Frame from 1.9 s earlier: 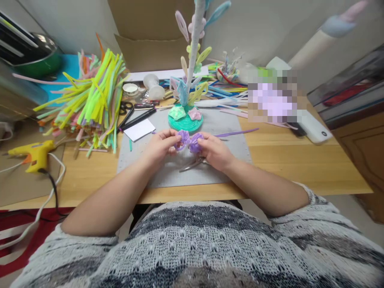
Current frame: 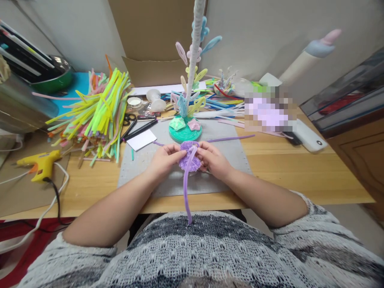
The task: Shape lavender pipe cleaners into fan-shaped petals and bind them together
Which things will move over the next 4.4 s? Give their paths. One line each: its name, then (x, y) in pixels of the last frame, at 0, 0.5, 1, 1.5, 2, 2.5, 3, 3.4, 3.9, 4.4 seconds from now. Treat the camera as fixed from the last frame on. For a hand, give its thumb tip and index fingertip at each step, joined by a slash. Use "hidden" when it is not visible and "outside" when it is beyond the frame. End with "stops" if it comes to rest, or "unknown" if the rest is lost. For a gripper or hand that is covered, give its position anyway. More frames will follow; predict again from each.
left hand: (190, 152)/(182, 155) (192, 153)/(188, 153) (191, 152)/(185, 157) (192, 153)/(185, 157) (188, 149)/(182, 154) (185, 152)/(180, 153) (189, 156)/(187, 148) (193, 159)/(187, 158) (197, 163)/(189, 164) (193, 156)/(186, 159)
right hand: (195, 150)/(194, 152) (191, 155)/(195, 154) (190, 156)/(189, 157) (191, 154)/(190, 155) (195, 150)/(189, 152) (201, 143)/(197, 151) (194, 147)/(196, 153) (191, 151)/(195, 156) (192, 155)/(195, 162) (192, 152)/(197, 160)

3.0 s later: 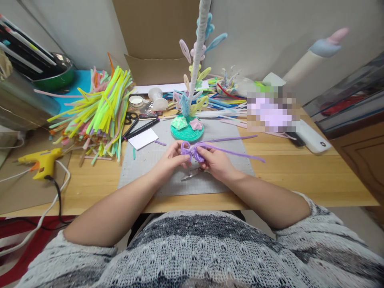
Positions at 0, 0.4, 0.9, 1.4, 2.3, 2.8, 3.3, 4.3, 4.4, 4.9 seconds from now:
lavender pipe cleaner petals with stem: (192, 151) (188, 157) (190, 161) (187, 157) (188, 151) (189, 151) (189, 155) (195, 157) (195, 157) (193, 154)
left hand: (191, 156)/(189, 147) (195, 159)/(189, 158) (199, 163)/(191, 164) (195, 156)/(187, 159) (191, 150)/(190, 157) unknown
right hand: (196, 147)/(198, 153) (193, 151)/(197, 156) (194, 154)/(197, 162) (195, 151)/(199, 159) (189, 158)/(191, 163) (188, 158)/(191, 161) (193, 155)/(192, 158) (208, 150)/(205, 156) (208, 150)/(205, 156) (196, 152)/(197, 145)

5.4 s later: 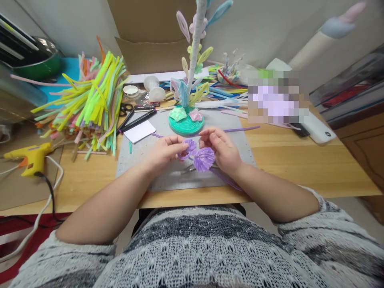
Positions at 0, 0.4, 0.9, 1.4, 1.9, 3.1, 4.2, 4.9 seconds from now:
lavender pipe cleaner petals with stem: (198, 154) (191, 164) (189, 164) (190, 159) (184, 158) (188, 169) (188, 151) (187, 152)
left hand: (192, 146)/(186, 149) (194, 149)/(188, 154) (195, 149)/(187, 154) (194, 147)/(190, 147) (195, 147)/(190, 145) (195, 157)/(194, 156) (193, 154)/(191, 153) (195, 155)/(192, 149)
right hand: (208, 136)/(200, 137) (196, 154)/(197, 149) (195, 157)/(198, 154) (195, 152)/(198, 150) (197, 154)/(198, 155) (197, 159)/(198, 158) (195, 152)/(194, 154) (197, 151)/(196, 154)

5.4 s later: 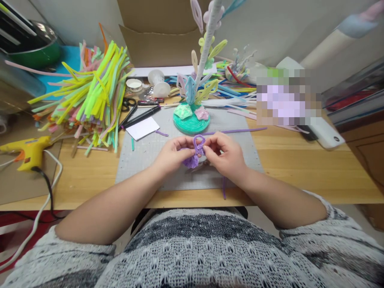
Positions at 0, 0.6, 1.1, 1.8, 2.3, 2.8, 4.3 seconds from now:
left hand: (200, 153)/(201, 145) (201, 150)/(200, 144) (201, 149)/(197, 140) (200, 151)/(195, 150) (204, 155)/(199, 156) (198, 145)/(190, 148) (200, 149)/(195, 152)
right hand: (204, 148)/(205, 150) (202, 145)/(205, 149) (205, 151)/(202, 143) (204, 142)/(207, 149) (202, 147)/(203, 146) (202, 148)/(203, 137) (210, 141)/(210, 142)

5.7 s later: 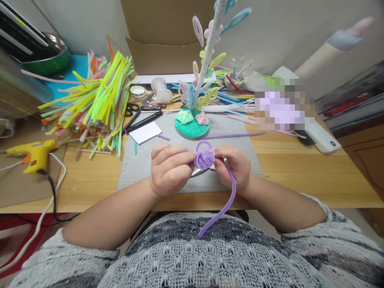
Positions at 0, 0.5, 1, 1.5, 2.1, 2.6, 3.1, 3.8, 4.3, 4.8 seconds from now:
lavender pipe cleaner petals with stem: (203, 157) (195, 152) (202, 160) (200, 154) (199, 155) (201, 146) (193, 138) (187, 139) (190, 140) (206, 162)
left hand: (196, 162)/(181, 172) (192, 156)/(193, 161) (201, 163)/(199, 166) (207, 160)/(194, 150) (205, 158)/(197, 148) (206, 155)/(207, 157) (197, 142)/(195, 151) (190, 137)/(195, 143) (195, 144)/(198, 146) (207, 166)/(206, 174)
right hand: (213, 161)/(212, 161) (205, 155)/(204, 158) (211, 148)/(206, 146) (204, 150)/(206, 149) (225, 123)/(226, 127) (224, 124)/(220, 129) (229, 136)/(225, 137) (206, 143)/(204, 137) (217, 139)/(218, 127) (213, 157)/(208, 159)

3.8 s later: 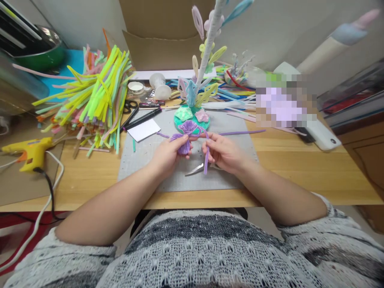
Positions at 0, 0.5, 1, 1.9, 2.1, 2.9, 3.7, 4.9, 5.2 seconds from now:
lavender pipe cleaner petals with stem: (186, 137) (189, 137) (206, 160) (198, 147) (197, 147) (198, 146) (197, 150) (203, 147) (204, 148)
left hand: (190, 135)/(194, 141) (195, 142)/(197, 143) (207, 164)/(205, 172) (210, 162)/(208, 154) (211, 162)/(207, 152) (207, 158)/(205, 151) (209, 158)/(205, 158) (208, 159)/(206, 152) (209, 161)/(207, 153)
right hand: (206, 140)/(204, 134) (217, 136)/(218, 124) (212, 155)/(208, 157) (207, 155)/(209, 156) (205, 157)/(207, 155) (210, 154)/(209, 156) (211, 156)/(208, 159) (207, 157)/(205, 158) (206, 155)/(208, 159)

